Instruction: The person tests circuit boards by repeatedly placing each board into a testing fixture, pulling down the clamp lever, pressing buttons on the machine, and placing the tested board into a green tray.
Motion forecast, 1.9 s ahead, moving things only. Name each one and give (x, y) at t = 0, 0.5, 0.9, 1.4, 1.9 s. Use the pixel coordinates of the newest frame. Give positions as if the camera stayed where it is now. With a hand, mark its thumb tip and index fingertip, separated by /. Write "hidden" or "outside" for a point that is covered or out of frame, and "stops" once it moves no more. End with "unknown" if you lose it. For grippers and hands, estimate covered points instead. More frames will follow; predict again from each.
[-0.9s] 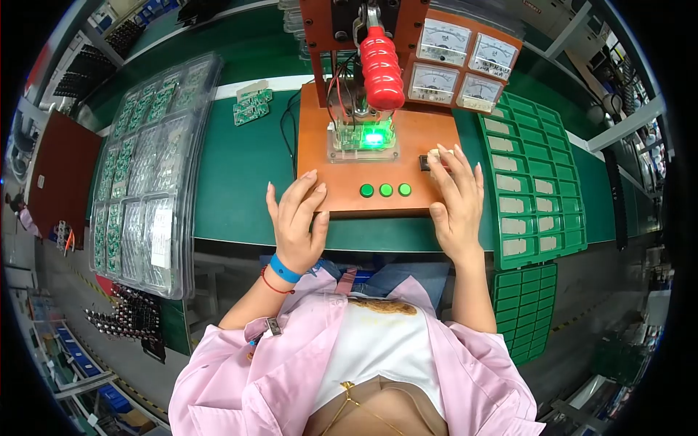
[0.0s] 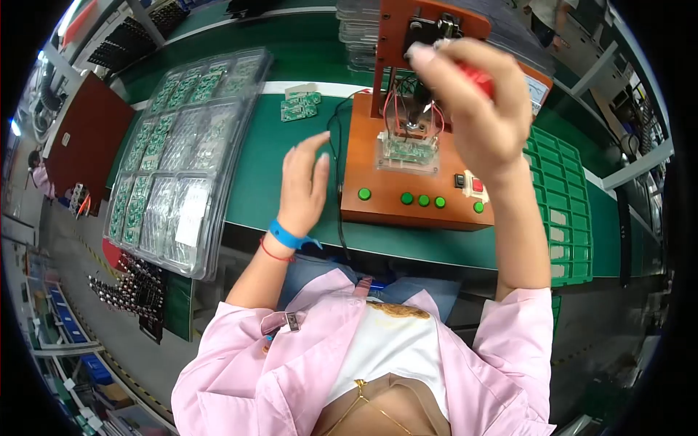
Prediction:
red-handled clamp lever: (471, 78) outside outside outside hidden
green circuit board: (408, 152) (410, 154) (395, 147) (384, 145) hidden
green circuit board: (299, 111) (303, 108) (300, 105) (291, 102) (285, 101)
left hand: (323, 157)/(327, 139) (297, 118)/(299, 108) (290, 108)/(291, 105) (283, 108)/(282, 100) (276, 107)/(276, 97)
right hand: (445, 80)/(429, 49) (450, 170)/(441, 147) (417, 176)/(419, 163) (411, 169)/(413, 163) (547, 199)/(545, 188)

